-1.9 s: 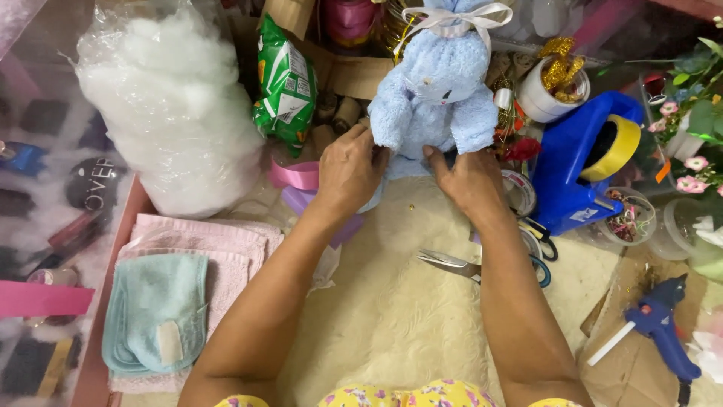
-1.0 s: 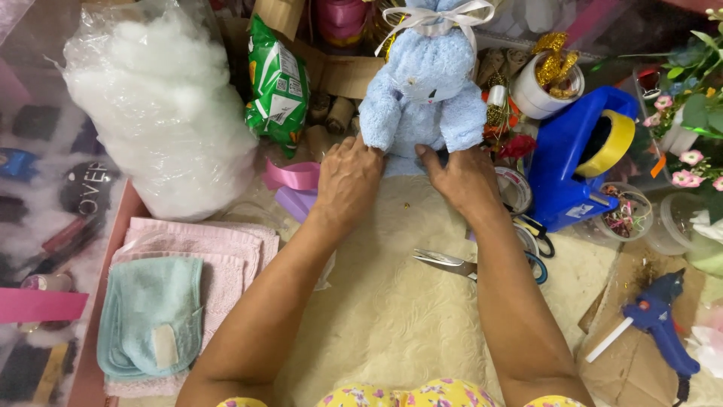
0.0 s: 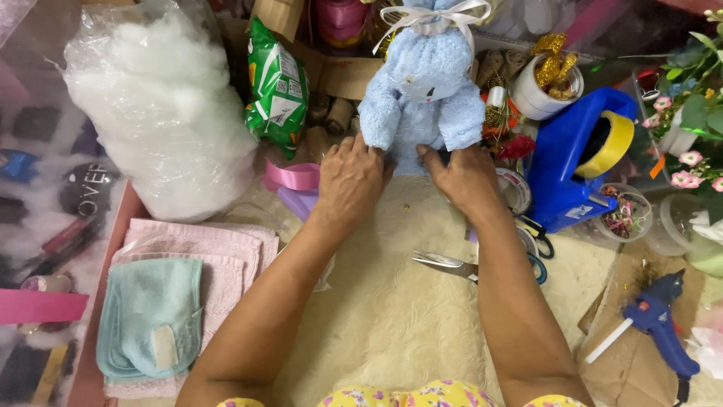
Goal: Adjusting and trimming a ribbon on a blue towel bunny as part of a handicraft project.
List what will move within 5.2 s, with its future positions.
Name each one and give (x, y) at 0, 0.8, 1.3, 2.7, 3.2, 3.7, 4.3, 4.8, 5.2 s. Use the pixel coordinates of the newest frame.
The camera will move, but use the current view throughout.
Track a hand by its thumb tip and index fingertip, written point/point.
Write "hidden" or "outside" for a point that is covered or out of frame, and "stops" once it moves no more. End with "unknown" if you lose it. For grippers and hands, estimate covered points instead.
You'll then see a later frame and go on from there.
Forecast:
blue towel bunny: (421, 99) (420, 104) (420, 99) (423, 105) (426, 107) (428, 109) (430, 112) (431, 115) (428, 119)
left hand: (388, 164)/(371, 158) (376, 157)/(371, 161) (376, 163)/(366, 152) (397, 153)/(367, 102) (404, 157)/(370, 101) (379, 150)/(387, 91) (396, 150)/(392, 104) (403, 145)/(387, 115) (401, 142)/(376, 122)
right hand: (420, 150)/(447, 148) (434, 166)/(452, 167) (437, 168)/(453, 169) (425, 144)/(470, 104) (423, 139)/(463, 110) (443, 144)/(483, 86) (450, 141)/(486, 92) (465, 133)/(479, 115) (473, 129)/(480, 115)

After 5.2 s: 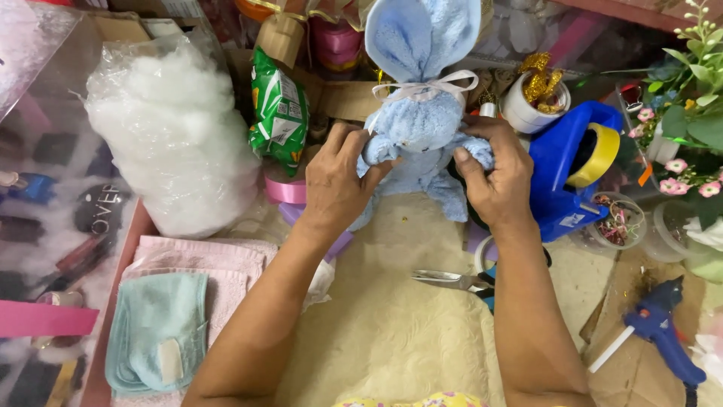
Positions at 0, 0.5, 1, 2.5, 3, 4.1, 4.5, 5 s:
left hand: (394, 158)/(369, 139) (395, 159)/(367, 140) (389, 167)/(375, 116) (378, 158)/(377, 123) (370, 168)/(354, 104) (398, 220)/(399, 218) (401, 216)/(403, 212) (452, 222)/(443, 216)
right hand: (459, 144)/(466, 131) (460, 144)/(467, 131) (449, 163)/(472, 108) (463, 165)/(468, 115) (457, 217)/(467, 188) (451, 218)/(455, 182) (444, 214)/(455, 189) (454, 216)/(447, 228)

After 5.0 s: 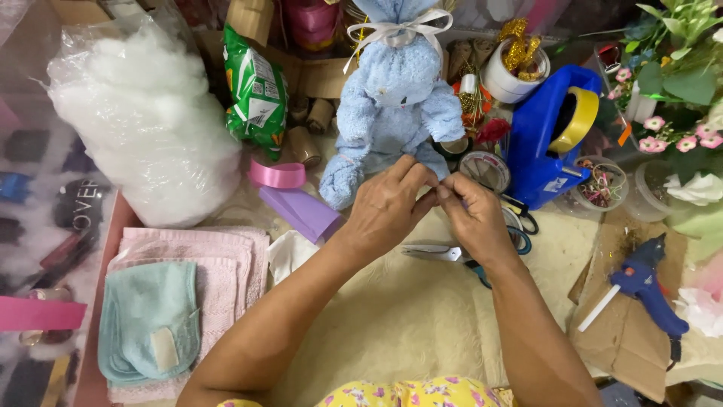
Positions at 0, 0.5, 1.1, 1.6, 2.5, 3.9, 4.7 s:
scissors with blue and black handles: (459, 253) (459, 253) (459, 253) (459, 253) (459, 253) (422, 253) (427, 255)
left hand: (438, 193)/(429, 186) (415, 189)/(410, 176) (346, 184)/(341, 158) (364, 193)/(357, 168) (361, 192)/(366, 167) (364, 198)/(370, 164) (355, 185)/(352, 155)
right hand: (440, 187)/(434, 199) (625, 175)/(617, 176) (468, 193)/(470, 166) (406, 199)/(405, 170) (394, 190)/(387, 172) (420, 260)/(425, 242) (473, 186)/(480, 163)

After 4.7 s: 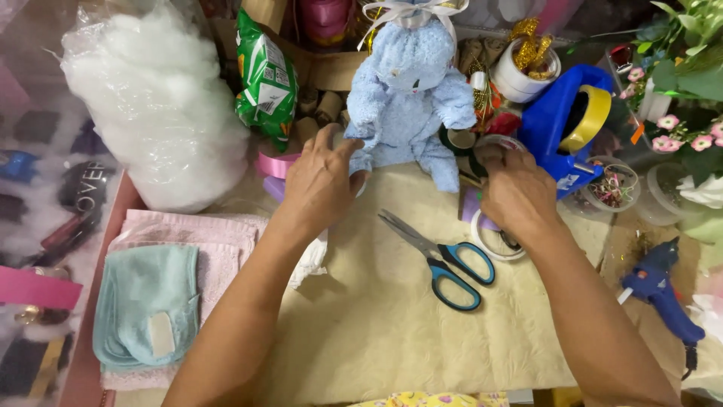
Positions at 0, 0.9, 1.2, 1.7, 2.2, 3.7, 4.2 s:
left hand: (361, 177)/(359, 146) (371, 149)/(369, 137) (377, 154)/(369, 142) (373, 151)/(364, 143) (371, 147)/(366, 143) (367, 136)/(365, 135) (369, 145)/(364, 144)
right hand: (481, 183)/(487, 161) (426, 147)/(440, 139) (423, 151)/(439, 139) (425, 150)/(437, 141) (425, 151)/(437, 145) (426, 149)/(436, 140) (422, 150)/(440, 152)

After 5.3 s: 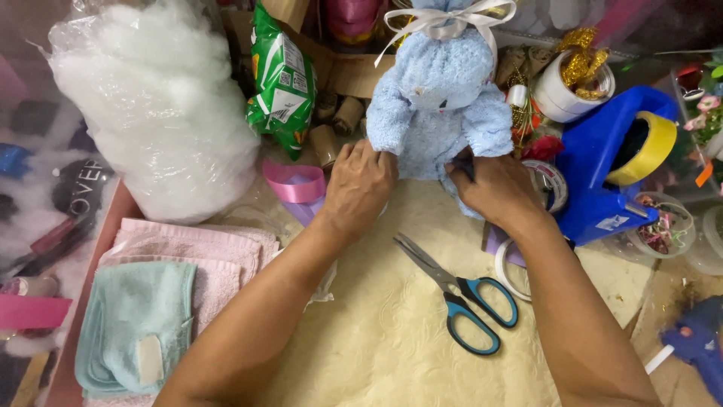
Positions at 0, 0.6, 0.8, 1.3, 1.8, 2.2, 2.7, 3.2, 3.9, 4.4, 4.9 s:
left hand: (388, 161)/(384, 157) (394, 169)/(387, 153) (394, 165)/(387, 156) (389, 158)/(386, 155) (386, 154)/(382, 153) (392, 153)/(387, 157) (390, 160)/(384, 158) (391, 153)/(387, 152) (396, 152)/(382, 151) (387, 135)/(374, 98) (396, 136)/(380, 101)
right hand: (449, 164)/(468, 182) (452, 168)/(465, 165) (453, 168)/(466, 166) (450, 166)/(464, 177) (453, 167)/(465, 165) (453, 171)/(468, 157) (451, 167)/(466, 164) (450, 167)/(458, 161) (469, 148)/(488, 160) (456, 136)/(480, 112) (452, 144)/(478, 116)

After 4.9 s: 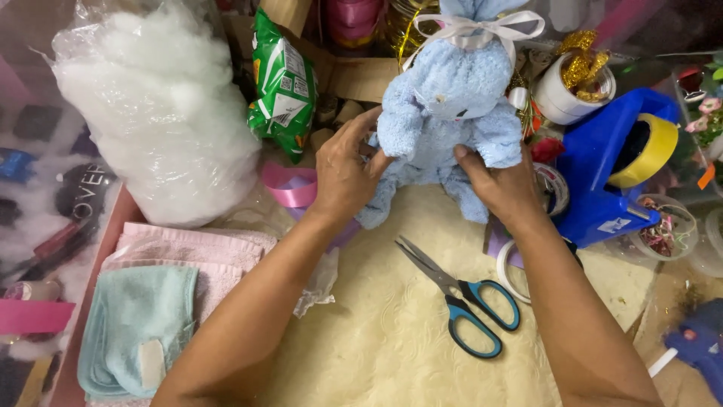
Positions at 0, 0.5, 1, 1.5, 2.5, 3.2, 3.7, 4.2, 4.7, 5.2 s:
blue towel bunny: (448, 115) (447, 122) (450, 110) (442, 117) (435, 127) (672, 49) (717, 47) (632, 71) (443, 92) (435, 78)
flat brown cardboard piece: (363, 79) (363, 79) (363, 79) (363, 79) (363, 79) (363, 79) (363, 79) (354, 66) (313, 43) (338, 68)
left hand: (396, 142)/(380, 107) (396, 143)/(383, 115) (390, 141)/(383, 109) (358, 149)/(350, 110) (385, 167)/(376, 106) (370, 156)/(387, 123) (441, 134)/(448, 103) (391, 116)/(409, 91) (355, 98)/(350, 80) (374, 145)/(368, 100)
right hand: (452, 148)/(478, 121) (449, 143)/(475, 125) (456, 138)/(475, 115) (475, 164)/(499, 122) (438, 142)/(477, 68) (680, 95)/outside (716, 94)/outside (635, 107)/(673, 67) (450, 107)/(495, 48) (432, 115)/(479, 47)

